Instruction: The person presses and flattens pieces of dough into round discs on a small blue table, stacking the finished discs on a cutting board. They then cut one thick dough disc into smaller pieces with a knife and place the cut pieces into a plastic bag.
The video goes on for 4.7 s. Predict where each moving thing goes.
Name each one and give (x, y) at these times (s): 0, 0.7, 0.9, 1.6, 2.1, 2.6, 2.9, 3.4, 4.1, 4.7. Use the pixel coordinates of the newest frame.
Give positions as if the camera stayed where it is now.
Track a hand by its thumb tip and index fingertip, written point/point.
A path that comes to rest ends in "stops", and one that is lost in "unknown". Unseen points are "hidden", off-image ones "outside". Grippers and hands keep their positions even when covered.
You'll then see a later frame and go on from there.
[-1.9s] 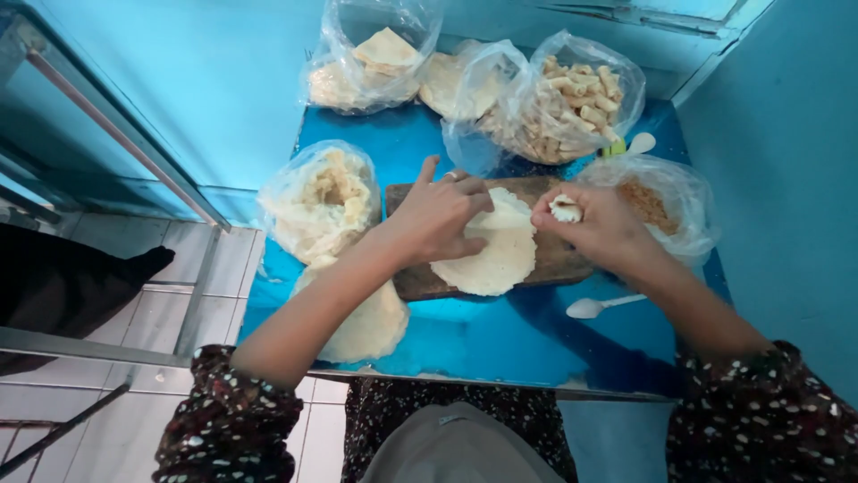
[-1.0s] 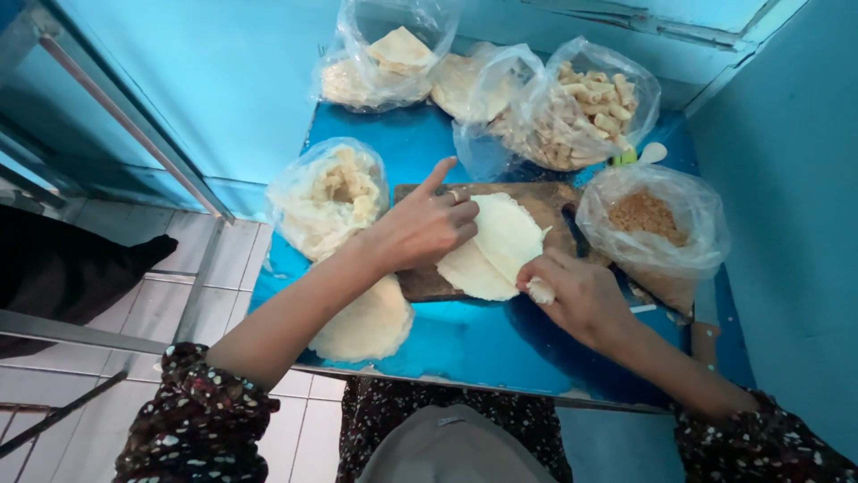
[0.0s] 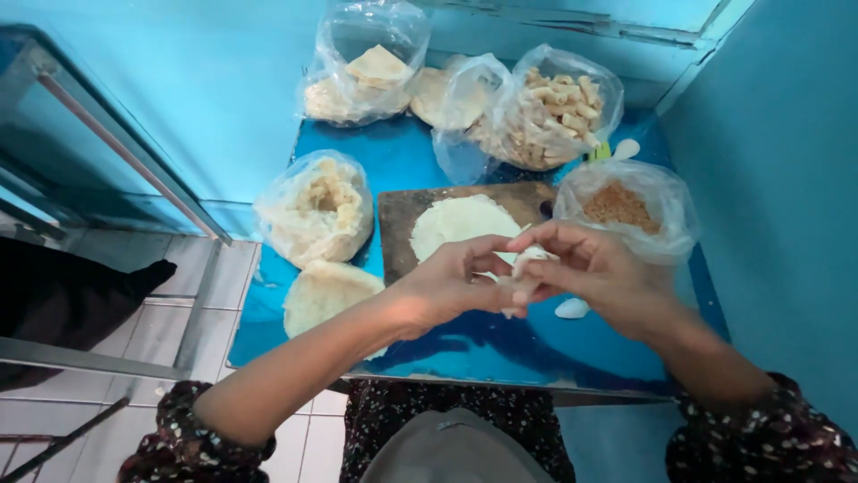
thin round dough sheet: (528, 266) (470, 239) (443, 245) (434, 246) (434, 246) (437, 244) (437, 244) (434, 245) (437, 241) (444, 254)
left hand: (511, 292)/(526, 255) (425, 228)/(434, 224) (407, 223)/(416, 220) (401, 221)/(410, 224) (389, 227)/(411, 216) (398, 250)/(394, 248) (398, 257)/(395, 251) (396, 268)/(400, 254) (405, 261)/(399, 261) (403, 265)/(399, 263)
right hand: (535, 270)/(516, 248) (517, 251)/(511, 242) (475, 262)/(474, 255) (448, 301)/(445, 283) (450, 300)/(443, 285) (456, 292)/(449, 285) (463, 286)/(452, 280) (455, 290)/(451, 277) (436, 280)/(438, 267) (434, 280)/(440, 267)

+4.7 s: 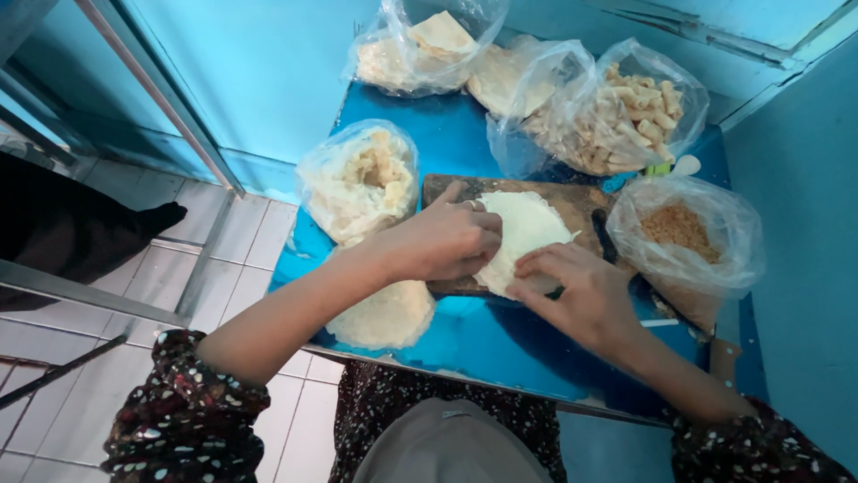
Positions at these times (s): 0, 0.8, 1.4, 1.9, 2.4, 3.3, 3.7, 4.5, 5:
thin round dough sheet: (531, 263) (537, 244) (594, 279) (550, 276) (568, 257) (589, 287) (563, 250) (507, 239) (510, 241)
left hand: (477, 265)/(474, 263) (486, 256)/(512, 220) (484, 230)/(478, 231) (477, 229)/(475, 234) (488, 221)/(485, 224) (474, 234)/(470, 235) (536, 241)/(550, 232) (475, 253)/(496, 226) (475, 208)/(488, 205)
right hand: (516, 289)/(523, 276) (555, 248)/(548, 245) (570, 284)/(578, 246) (531, 272)/(532, 266) (545, 255)/(543, 249) (559, 293)/(564, 281) (579, 240)/(549, 239) (550, 252)/(540, 227) (528, 276)/(510, 254)

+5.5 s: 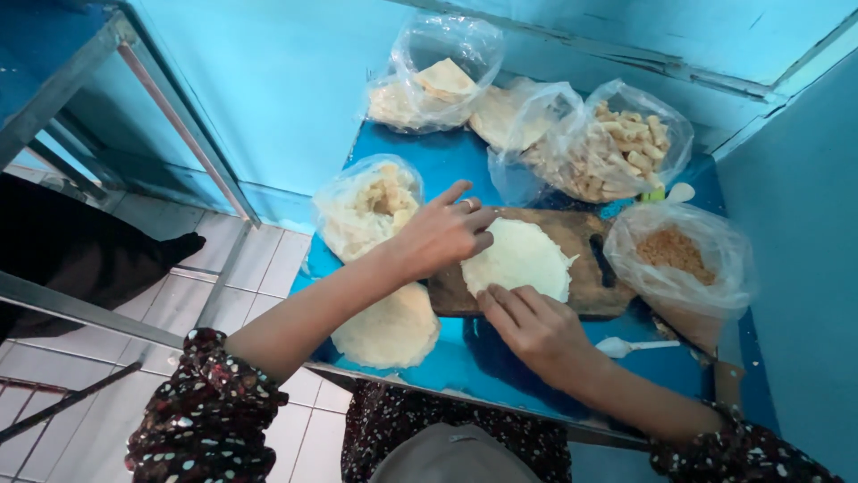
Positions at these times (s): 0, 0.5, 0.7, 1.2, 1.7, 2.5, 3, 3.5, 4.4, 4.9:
pale ragged-edged dough sheet: (386, 326) (386, 326) (386, 326) (386, 326) (386, 326) (386, 326) (386, 326) (379, 311) (496, 298) (490, 282)
left hand: (473, 240)/(471, 242) (472, 232)/(474, 231) (474, 224)/(482, 219) (478, 304)/(501, 289) (492, 305)/(513, 297) (490, 221)/(499, 202) (486, 211)/(511, 192) (282, 286)/(285, 268) (449, 265)/(523, 268) (430, 267)/(503, 258)
right hand: (507, 322)/(488, 293) (503, 329)/(482, 296) (509, 342)/(480, 306) (581, 429)/(563, 394) (604, 342)/(608, 313) (528, 221)/(530, 209) (559, 207)/(556, 199) (424, 349)/(404, 317) (496, 336)/(494, 302) (507, 320)/(497, 314)

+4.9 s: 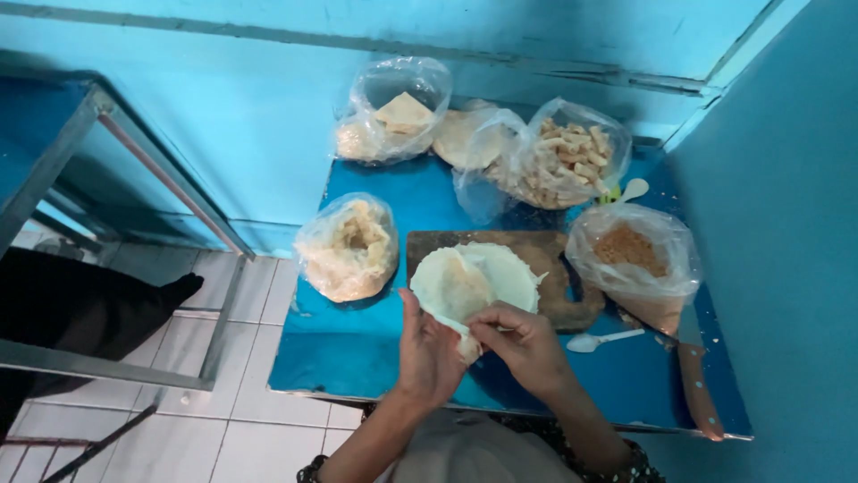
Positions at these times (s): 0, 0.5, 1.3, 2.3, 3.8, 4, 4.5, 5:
thin round dough sheet: hidden hidden (481, 281) (492, 307) (520, 333) (596, 309) (467, 284) (469, 285)
pale ragged-edged dough sheet: (453, 298) (457, 300) (466, 287) (476, 317) (436, 318) (326, 316) (327, 326) (322, 327)
left hand: (399, 293)/(463, 275) (407, 287)/(470, 273) (490, 321)/(477, 291) (463, 321)/(475, 298) (407, 311)/(409, 310) (308, 320)/(314, 316) (312, 328)/(315, 328) (310, 331)/(314, 327)
right hand: (473, 328)/(464, 323) (473, 332)/(468, 323) (500, 310)/(499, 307) (493, 314)/(500, 296) (549, 307)/(526, 297) (617, 287)/(596, 276) (480, 316)/(463, 296) (511, 307)/(495, 298)

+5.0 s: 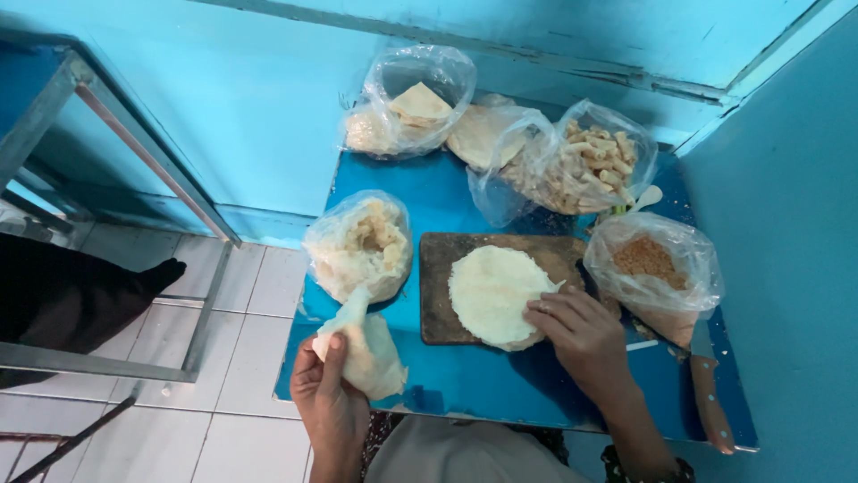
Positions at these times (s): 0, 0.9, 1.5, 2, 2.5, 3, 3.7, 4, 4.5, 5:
thin round dough sheet: (500, 297) (508, 300) (513, 296) (517, 296) (529, 296) (538, 298) (536, 300) (540, 293) stops
pale ragged-edged dough sheet: (363, 349) (367, 358) (372, 357) (371, 359) (377, 361) (383, 364) (384, 364) (389, 357) (472, 319) (491, 333)
left hand: (332, 341)/(335, 337) (338, 345)/(343, 341) (343, 345)/(344, 341) (339, 350)/(340, 345) (347, 352)/(348, 346) (356, 351)/(358, 344) (354, 349)/(357, 341) (363, 341)/(365, 336) (443, 329)/(462, 318) (484, 350)/(484, 322)
right hand: (543, 321)/(528, 311) (538, 263)/(544, 258) (534, 259)/(540, 254) (550, 338)/(548, 329) (552, 331)/(555, 325) (561, 338)/(560, 335) (542, 260)/(553, 258) (544, 257)/(554, 257) (489, 370)/(497, 328) (514, 337)/(497, 331)

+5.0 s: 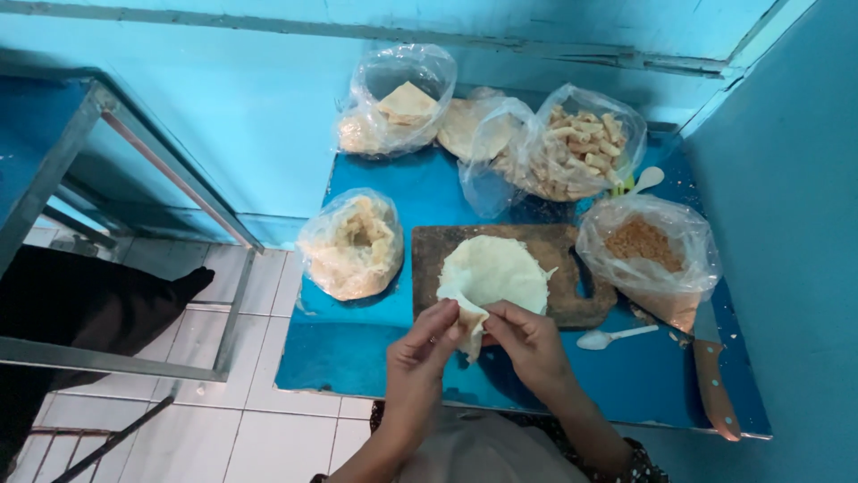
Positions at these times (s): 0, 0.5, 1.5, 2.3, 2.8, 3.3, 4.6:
pale ragged-edged dough sheet: (464, 317) (472, 329) (503, 320) (481, 319) (493, 316) (470, 322) (445, 344)
left hand: (455, 333)/(456, 306) (460, 333)/(464, 331) (505, 355)/(494, 330) (466, 329)/(471, 329) (473, 344)/(473, 342) (461, 331)/(434, 297) (422, 323)/(415, 310)
right hand: (488, 320)/(472, 315) (486, 328)/(481, 310) (525, 300)/(524, 287) (505, 323)/(503, 316) (492, 325)/(493, 309) (497, 330)/(512, 306) (469, 315)/(464, 294)

